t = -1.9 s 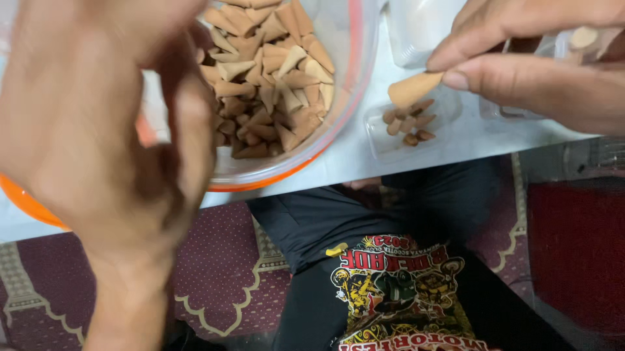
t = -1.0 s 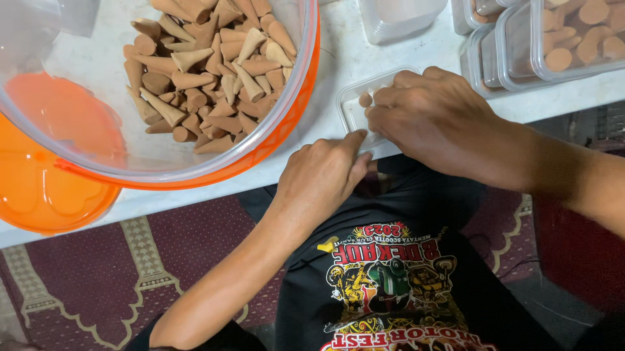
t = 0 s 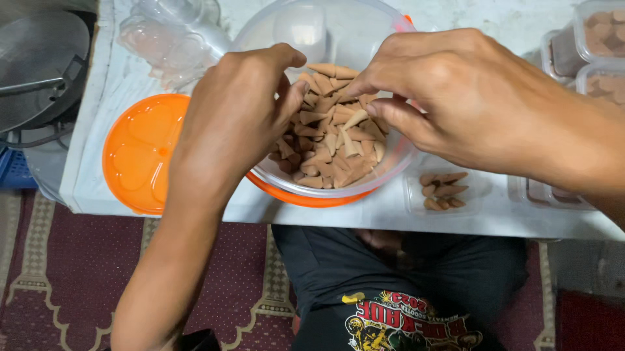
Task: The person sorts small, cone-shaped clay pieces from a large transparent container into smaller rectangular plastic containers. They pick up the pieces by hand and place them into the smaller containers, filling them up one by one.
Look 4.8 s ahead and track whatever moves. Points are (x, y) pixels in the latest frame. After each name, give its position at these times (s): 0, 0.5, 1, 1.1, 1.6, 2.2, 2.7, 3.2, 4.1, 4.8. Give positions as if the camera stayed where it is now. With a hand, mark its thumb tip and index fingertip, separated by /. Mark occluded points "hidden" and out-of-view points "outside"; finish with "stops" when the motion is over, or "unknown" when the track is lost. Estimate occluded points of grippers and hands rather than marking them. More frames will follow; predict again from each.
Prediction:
left hand: (297, 86)/(298, 63) (288, 85)/(296, 93) (279, 100)/(285, 110) (280, 98)/(286, 108) (369, 103)/(363, 89) (433, 235)/(476, 193) (423, 175)/(421, 179) (416, 169)/(424, 164) (422, 174)/(428, 165) (427, 180)/(424, 170)
right hand: (371, 105)/(363, 104) (356, 74)/(345, 86) (336, 85)/(339, 88) (332, 85)/(336, 85) (377, 112)/(382, 106) (523, 188)/(515, 179) (492, 192)/(482, 188) (487, 192)/(479, 186) (482, 181)/(475, 177) (499, 184)/(491, 181)

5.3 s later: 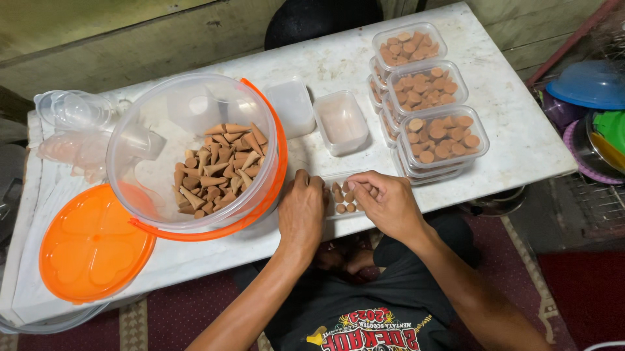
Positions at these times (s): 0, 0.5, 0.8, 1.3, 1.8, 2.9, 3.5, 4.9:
left hand: (324, 196)/(317, 192) (325, 218)/(321, 196) (145, 187)/(150, 176) (129, 157)/(133, 159) (156, 173)/(156, 183) (169, 188)/(169, 179) (266, 251)/(269, 232) (201, 267)/(213, 240)
right hand: (355, 185)/(348, 182) (349, 174)/(344, 171) (243, 132)/(239, 132) (138, 136)/(139, 148) (213, 137)/(217, 155) (237, 128)/(233, 143) (308, 193)/(312, 188) (290, 167)/(290, 160)

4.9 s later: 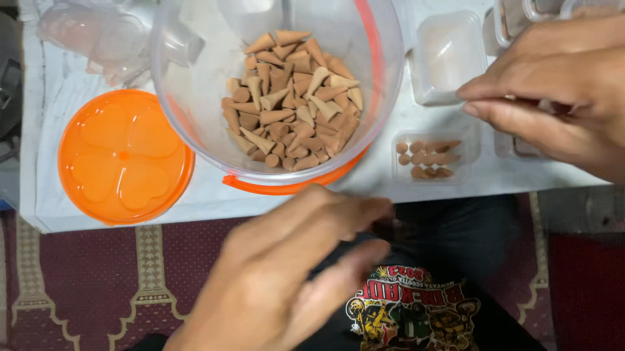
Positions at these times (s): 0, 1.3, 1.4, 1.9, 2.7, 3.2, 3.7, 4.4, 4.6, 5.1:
large clear plastic bucket with orange handle: (278, 68) (315, 128) (319, 129) (270, 83) stops
tan clay cone: hidden hidden hidden hidden (276, 63) (445, 151) hidden hidden hidden hidden
tan clay cone: hidden hidden hidden hidden hidden (443, 174) (415, 155) (417, 156) (417, 154) hidden
left hand: (381, 253)/(389, 212) (282, 125)/(291, 102) (262, 143)/(269, 132) (233, 113)/(248, 102) (223, 81)/(229, 71) (436, 220)/(440, 208) (402, 177)/(401, 173) (403, 184)/(411, 163) (424, 214)/(423, 189) (268, 84)/(262, 72)
right hand: (463, 108)/(456, 97) (346, 71)/(339, 56) (336, 96)/(338, 82) (317, 64)/(305, 86) (291, 57)/(293, 56) (456, 146)/(449, 145) (427, 159)/(442, 174) (434, 164)/(439, 168) (457, 137)/(450, 132) (342, 84)/(319, 73)

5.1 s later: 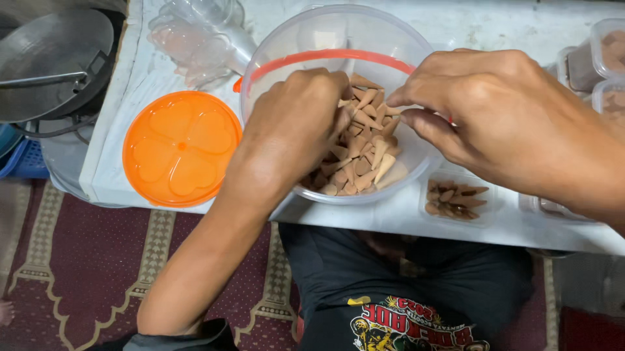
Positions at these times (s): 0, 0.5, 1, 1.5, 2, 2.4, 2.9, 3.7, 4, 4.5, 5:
tan clay cone: hidden hidden (412, 110) (545, 187) (488, 180) (468, 181) (462, 179) (457, 185) (448, 182) (440, 178) (438, 178)
left hand: (342, 111)/(337, 101) (310, 121)/(328, 119) (409, 128)/(402, 101) (527, 216)/(573, 180) (450, 198)/(445, 193) (448, 195)/(440, 196) (449, 191)/(454, 182) (450, 177)/(445, 179) (449, 189)/(444, 188) stops
right hand: (413, 121)/(394, 110) (380, 109)/(385, 122) (440, 104)/(416, 92) (566, 187)/(555, 159) (496, 183)/(508, 180) (480, 181)/(486, 182) (476, 179)/(483, 179) (472, 184)/(476, 186) (465, 180)/(468, 185) (456, 178)/(452, 178) (469, 176)/(452, 173)

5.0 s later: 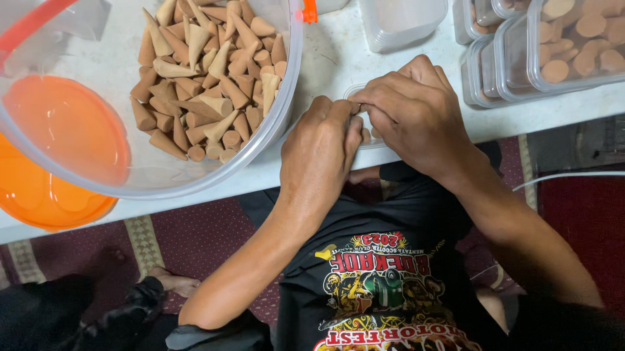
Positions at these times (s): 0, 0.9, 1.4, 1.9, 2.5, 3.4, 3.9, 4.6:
tan clay cone: hidden hidden hidden hidden (278, 39) (372, 98) (348, 120) (349, 121)
left hand: (355, 123)/(349, 118) (95, 101)/(116, 77) (112, 90)/(141, 83) (118, 88)/(150, 85) (202, 69)/(204, 44) (337, 134)/(340, 126) (341, 135)/(349, 126) (339, 143)/(347, 125)
right hand: (374, 95)/(352, 98) outside (211, 25)/(223, 51) (230, 39)/(239, 57) (324, 55)/(302, 28) (374, 110)/(380, 106) (353, 131)/(355, 130) (365, 125)/(361, 124)

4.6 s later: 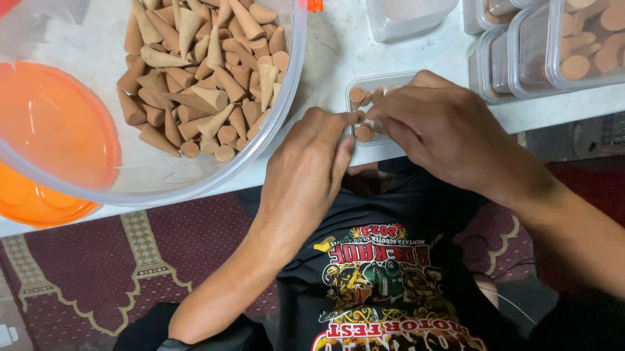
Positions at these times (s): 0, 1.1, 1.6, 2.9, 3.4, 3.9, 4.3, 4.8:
tan clay cone: (359, 116) hidden hidden (356, 131) hidden hidden hidden hidden
tan clay cone: hidden hidden hidden (413, 91) (395, 93) (385, 87) (377, 84) (377, 81)
left hand: (348, 139)/(357, 121) (118, 98)/(129, 64) (174, 110)/(134, 75) (382, 198)/(386, 178) (348, 104)/(354, 93) (346, 110)/(350, 88) (347, 115)/(351, 98) (347, 115)/(352, 94)
right hand: (376, 120)/(371, 119) (214, 19)/(219, 41) (212, 44)/(227, 49) (397, 112)/(470, 82) (407, 96)/(413, 106) (386, 94)/(400, 99) (373, 88)/(395, 89) (379, 81)/(396, 81)

